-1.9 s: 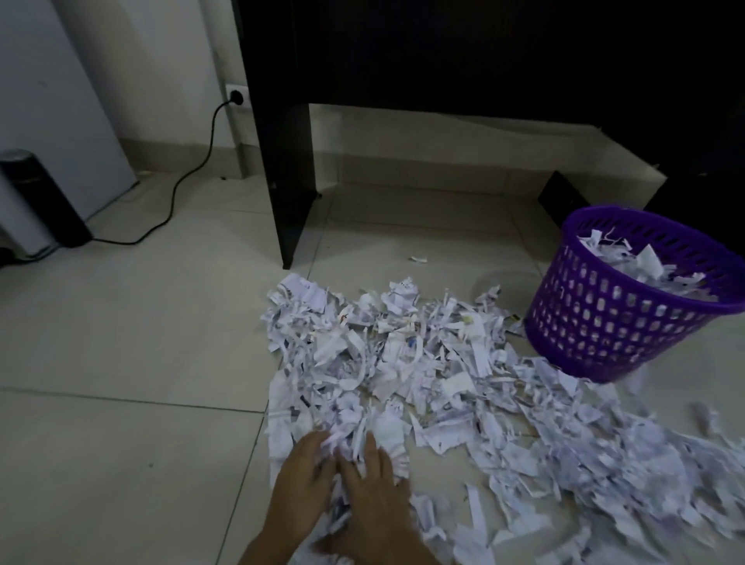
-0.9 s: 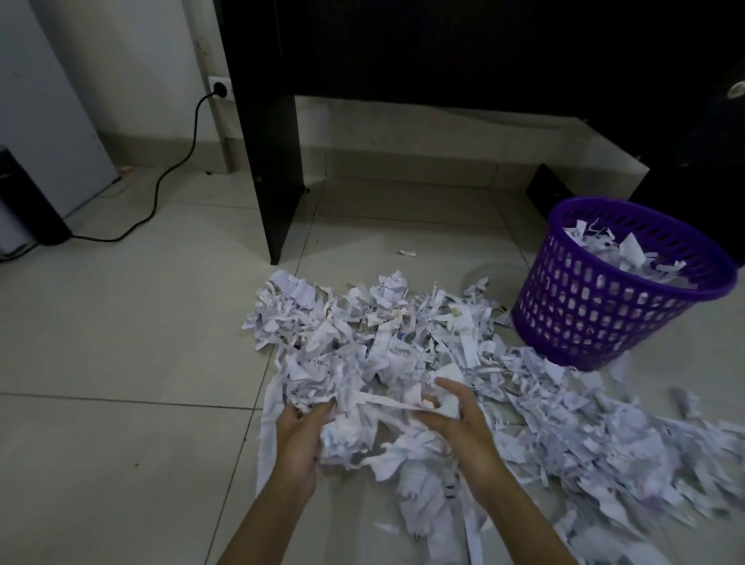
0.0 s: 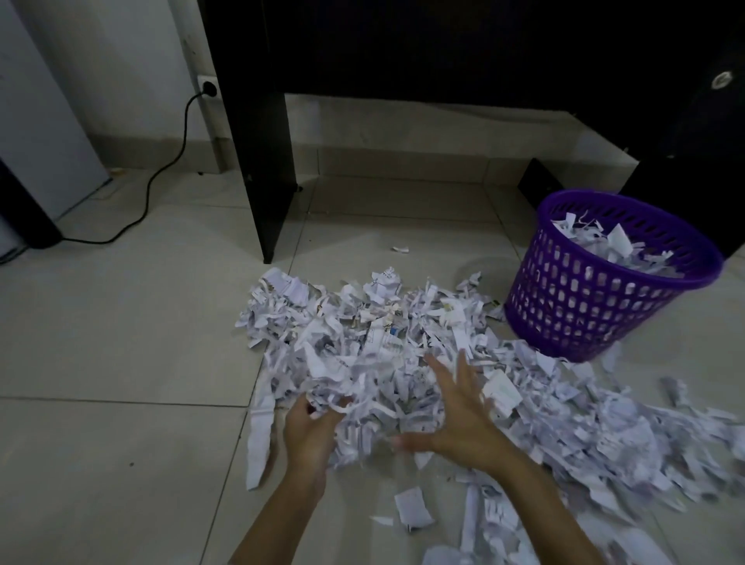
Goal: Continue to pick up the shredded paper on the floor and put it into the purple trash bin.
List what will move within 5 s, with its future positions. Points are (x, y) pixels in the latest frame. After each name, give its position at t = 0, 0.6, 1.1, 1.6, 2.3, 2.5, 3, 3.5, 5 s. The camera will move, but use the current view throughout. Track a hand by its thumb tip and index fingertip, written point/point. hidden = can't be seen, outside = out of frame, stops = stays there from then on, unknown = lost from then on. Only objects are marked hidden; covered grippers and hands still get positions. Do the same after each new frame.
bunch of shredded white paper: (367, 402) (403, 440) (437, 407) (430, 398) (394, 393) (416, 395) (427, 401) (450, 394) (641, 213)
left hand: (349, 397)/(337, 384) (382, 392)/(368, 369) (419, 444)/(422, 438) (361, 399)/(376, 409) (399, 404)/(400, 393) (421, 405)/(423, 392) (435, 380)/(413, 354) (435, 384)/(445, 389) (625, 188)/(614, 212)
right hand: (389, 441)/(422, 348) (398, 446)/(394, 413) (444, 383)/(441, 372) (451, 377)/(440, 361) (425, 369)/(421, 372) (432, 369)/(419, 347) (424, 372)/(406, 374) (453, 372)/(455, 360) (621, 220)/(624, 182)

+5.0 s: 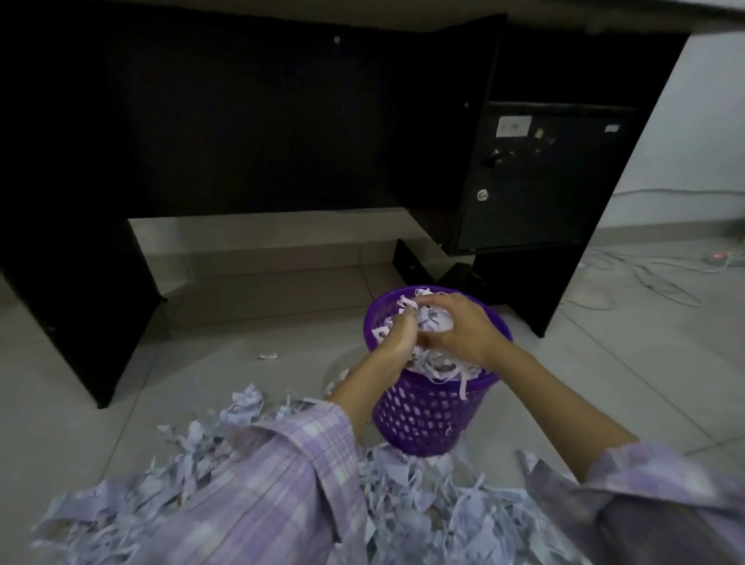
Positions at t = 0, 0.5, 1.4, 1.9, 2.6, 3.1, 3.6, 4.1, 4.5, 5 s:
bunch of shredded white paper: (428, 326) (420, 332) (417, 333) (422, 337) (423, 334) (436, 341) stops
bunch of shredded paper with large scraps: hidden hidden hidden hidden hidden hidden (405, 527) (405, 527) outside outside
left hand: (410, 306)/(417, 320) (430, 351)/(420, 340) (427, 354)/(425, 354) (424, 359)/(424, 357) (431, 352)/(424, 343) (404, 346)/(403, 337) (386, 506)/(383, 481) (343, 560)/(326, 511) outside/(334, 530) outside/(303, 511)
right hand: (412, 336)/(412, 298) (428, 358)/(421, 329) (428, 353)/(429, 338) (454, 371)/(432, 345) (449, 363)/(433, 348) (440, 341)/(432, 314) (423, 526)/(437, 479) outside/(418, 514) outside/(374, 532) outside

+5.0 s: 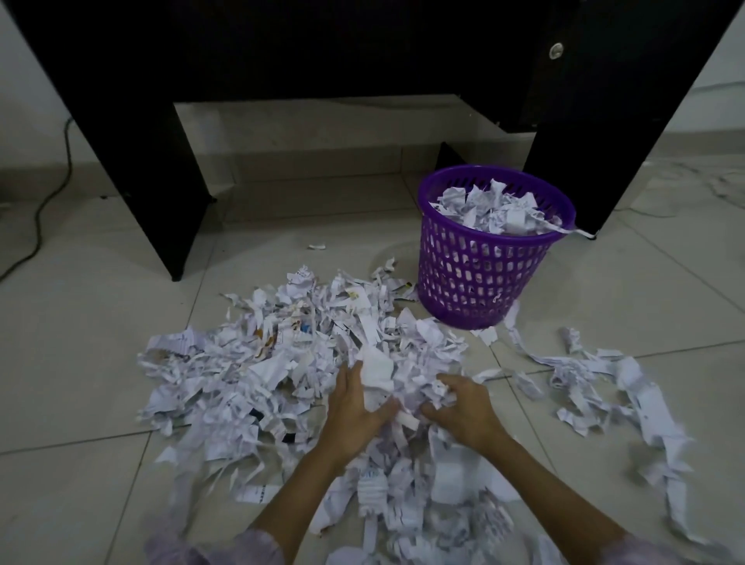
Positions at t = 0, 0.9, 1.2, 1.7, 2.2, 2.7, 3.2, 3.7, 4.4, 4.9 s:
bunch of shredded paper with large scraps: (405, 390) (386, 379) (390, 383) (390, 389) (412, 385) (426, 376) (422, 358) (426, 364) (443, 334) (446, 331)
left hand: (404, 396)/(359, 354) (388, 394)/(377, 361) (370, 395)/(383, 391) (389, 383)/(376, 352) (408, 404)/(358, 338) (426, 410)/(420, 354) (405, 376)/(397, 365) (402, 366)/(402, 360) (384, 388)/(381, 376) (380, 404)/(344, 354)
right hand: (413, 405)/(427, 402) (403, 362)/(391, 371) (403, 337)/(402, 323) (381, 369)/(385, 356) (416, 376)/(420, 356) (421, 382)/(400, 359) (418, 356)/(422, 335) (425, 357)/(418, 362) (446, 322)/(435, 321) (455, 320)/(449, 319)

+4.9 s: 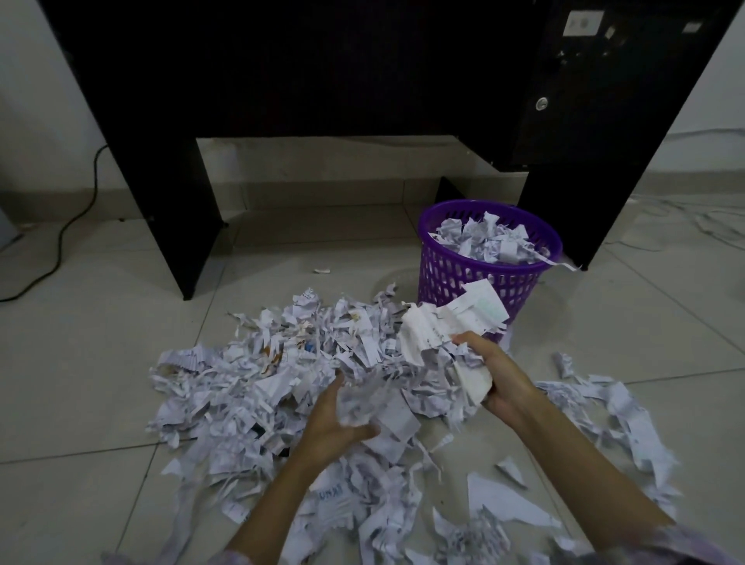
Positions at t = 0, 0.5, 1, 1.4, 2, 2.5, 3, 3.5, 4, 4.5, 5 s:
bunch of shredded paper with large scraps: (442, 350) (433, 346) (460, 343) (424, 356) (442, 307) (492, 201) (483, 242) (476, 236) (478, 243) (482, 250) (477, 245)
left hand: (380, 419)/(347, 371) (428, 386)/(424, 380) (371, 370)/(374, 361) (366, 327)/(405, 335) (416, 292)/(434, 304) (462, 201)/(461, 206) (468, 230)/(471, 208) (467, 252)/(465, 248) (460, 252)/(462, 252) (462, 252)/(466, 243) (463, 248)/(461, 235)
right hand: (451, 340)/(445, 339) (425, 340)/(411, 343) (467, 325)/(458, 325) (429, 344)/(423, 347) (433, 294)/(429, 305) (498, 190)/(490, 196) (462, 250)/(470, 258) (471, 254)/(476, 242) (487, 281)/(482, 271) (492, 182)/(493, 176) (478, 227)/(471, 231)

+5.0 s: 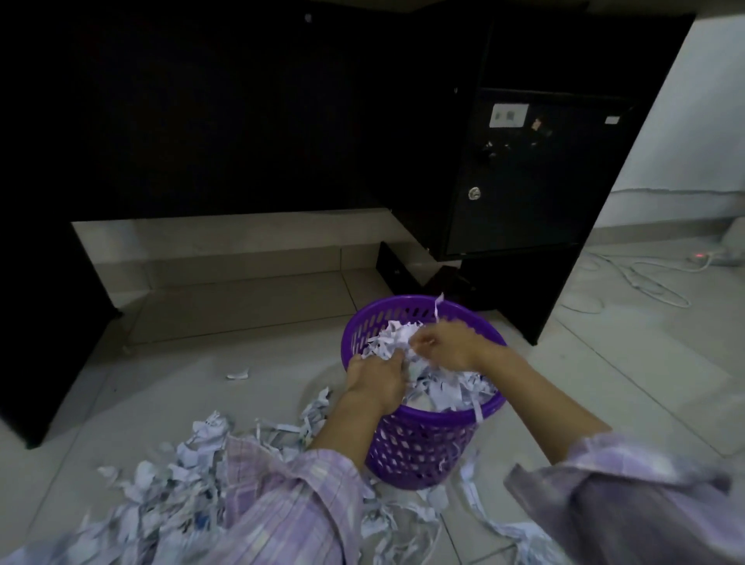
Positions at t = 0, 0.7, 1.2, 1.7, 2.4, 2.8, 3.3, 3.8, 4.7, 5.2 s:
left hand: (400, 372)/(398, 349) (411, 382)/(417, 362) (392, 354)/(389, 327) (393, 353)/(393, 320) (384, 348)/(386, 326) (353, 341)/(353, 327) (230, 524)/(237, 491) outside outside outside
right hand: (416, 345)/(408, 345) (417, 382)/(416, 349) (393, 396)/(405, 352) (390, 405)/(400, 370) (385, 387)/(406, 333) (421, 341)/(420, 329) (308, 527)/(314, 517) outside outside outside

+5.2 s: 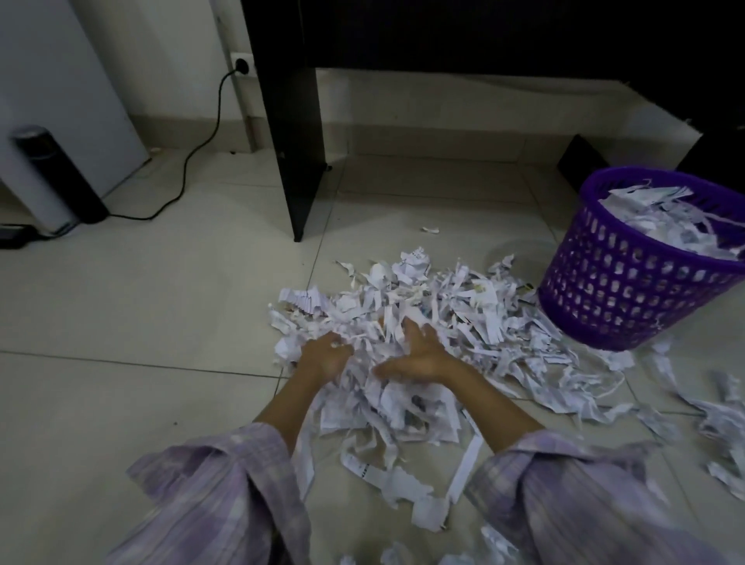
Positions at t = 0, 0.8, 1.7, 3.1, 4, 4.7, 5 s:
bunch of shredded white paper strips: (372, 359) (383, 356) (437, 354) (488, 320) (497, 311) (503, 318) (541, 296)
left hand: (361, 342)/(345, 343) (380, 347)/(362, 343) (407, 327)/(387, 331) (422, 360)/(414, 333) (460, 353)/(459, 339) (449, 350)/(444, 347) (423, 368)/(412, 356)
right hand: (372, 369)/(406, 317) (395, 367)/(409, 333) (455, 331)/(479, 313) (509, 285)/(527, 275) (498, 291)/(488, 296) (492, 320)/(516, 316) (529, 298)/(554, 298)

